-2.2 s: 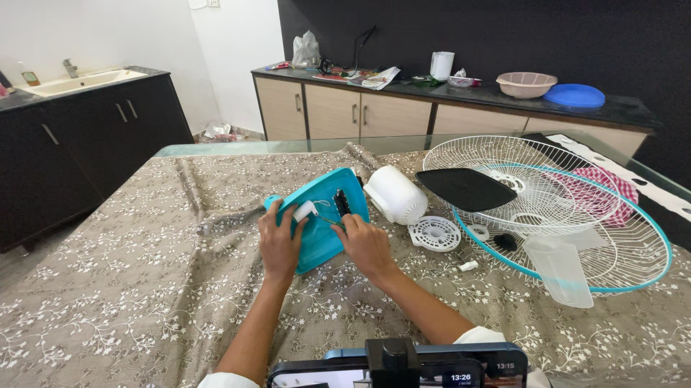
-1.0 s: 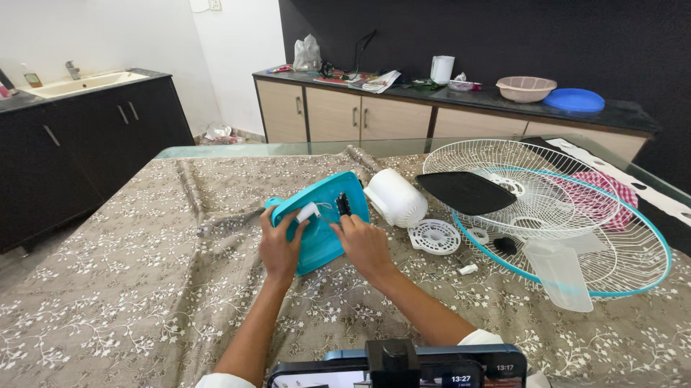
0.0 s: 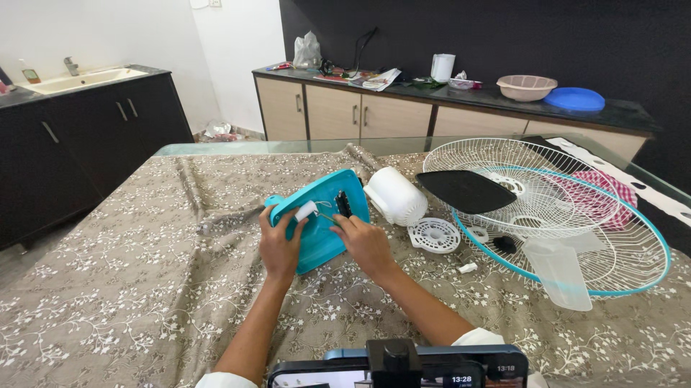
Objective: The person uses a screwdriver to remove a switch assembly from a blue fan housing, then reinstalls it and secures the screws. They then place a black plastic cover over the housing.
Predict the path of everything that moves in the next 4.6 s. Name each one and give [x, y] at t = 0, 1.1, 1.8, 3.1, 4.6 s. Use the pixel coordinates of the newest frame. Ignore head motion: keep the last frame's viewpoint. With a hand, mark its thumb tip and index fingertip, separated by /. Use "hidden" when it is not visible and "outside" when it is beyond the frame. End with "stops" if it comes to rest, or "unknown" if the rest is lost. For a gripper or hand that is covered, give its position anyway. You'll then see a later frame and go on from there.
screwdriver: [330, 220] [333, 221] [341, 211] [377, 208] [452, 210]
left hand: [305, 219]/[294, 210] [307, 220]/[293, 210] [307, 222]/[295, 212] [288, 217]/[281, 201] [269, 213]/[278, 217]
right hand: [331, 231]/[337, 218] [335, 229]/[341, 219] [331, 228]/[337, 221] [373, 214]/[380, 210] [448, 193]/[431, 206]

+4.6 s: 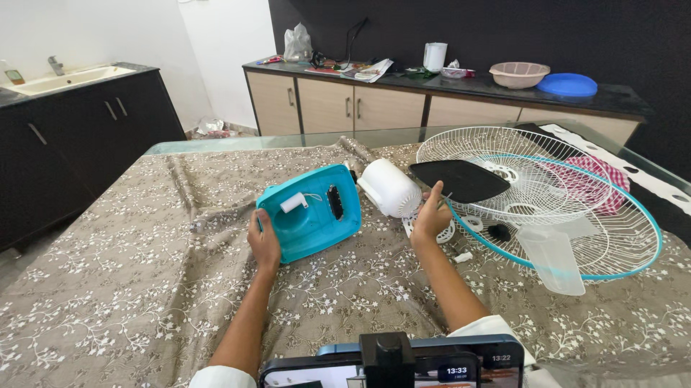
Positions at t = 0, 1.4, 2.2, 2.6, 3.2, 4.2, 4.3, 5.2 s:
black plastic cover: [460, 180] [364, 153] [314, 210] [309, 222] [321, 204] [328, 221] [329, 222] [327, 214]
screwdriver: [444, 200] [388, 222] [373, 228] [373, 229] [397, 208] stops
left hand: [260, 209]/[270, 213] [260, 209]/[267, 213] [260, 210]/[258, 204] [233, 219]/[257, 215] [258, 212]/[259, 205] [269, 223]/[270, 195] [270, 225]/[270, 194] [281, 209]/[273, 206]
right hand: [440, 184]/[424, 198] [387, 195]/[376, 213] [359, 230]/[359, 241] [357, 233]/[361, 246] [377, 202]/[379, 214] [377, 208]/[372, 196] [379, 208]/[373, 197] [373, 209]/[374, 198]

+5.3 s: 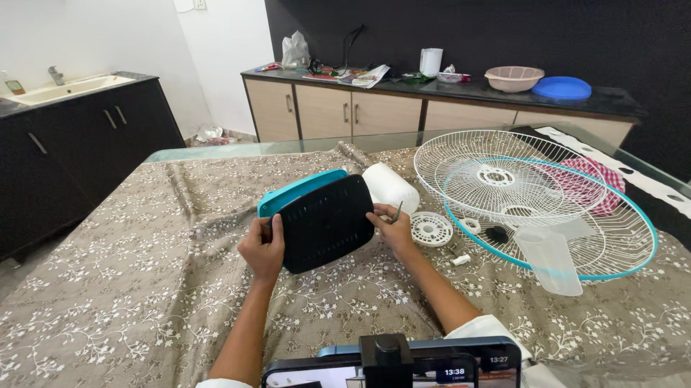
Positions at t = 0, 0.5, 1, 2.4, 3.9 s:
black plastic cover: [325, 224] [320, 226] [317, 226] [305, 225] [313, 217]
screwdriver: [396, 214] [383, 220] [381, 221] [366, 229] [373, 222]
left hand: [277, 215]/[272, 224] [273, 215]/[268, 221] [273, 221]/[268, 216] [260, 212]/[251, 206] [276, 216]/[259, 207]
right hand: [369, 216]/[372, 207] [364, 220]/[370, 213] [363, 219]/[368, 214] [351, 229]/[357, 210] [359, 218]/[366, 212]

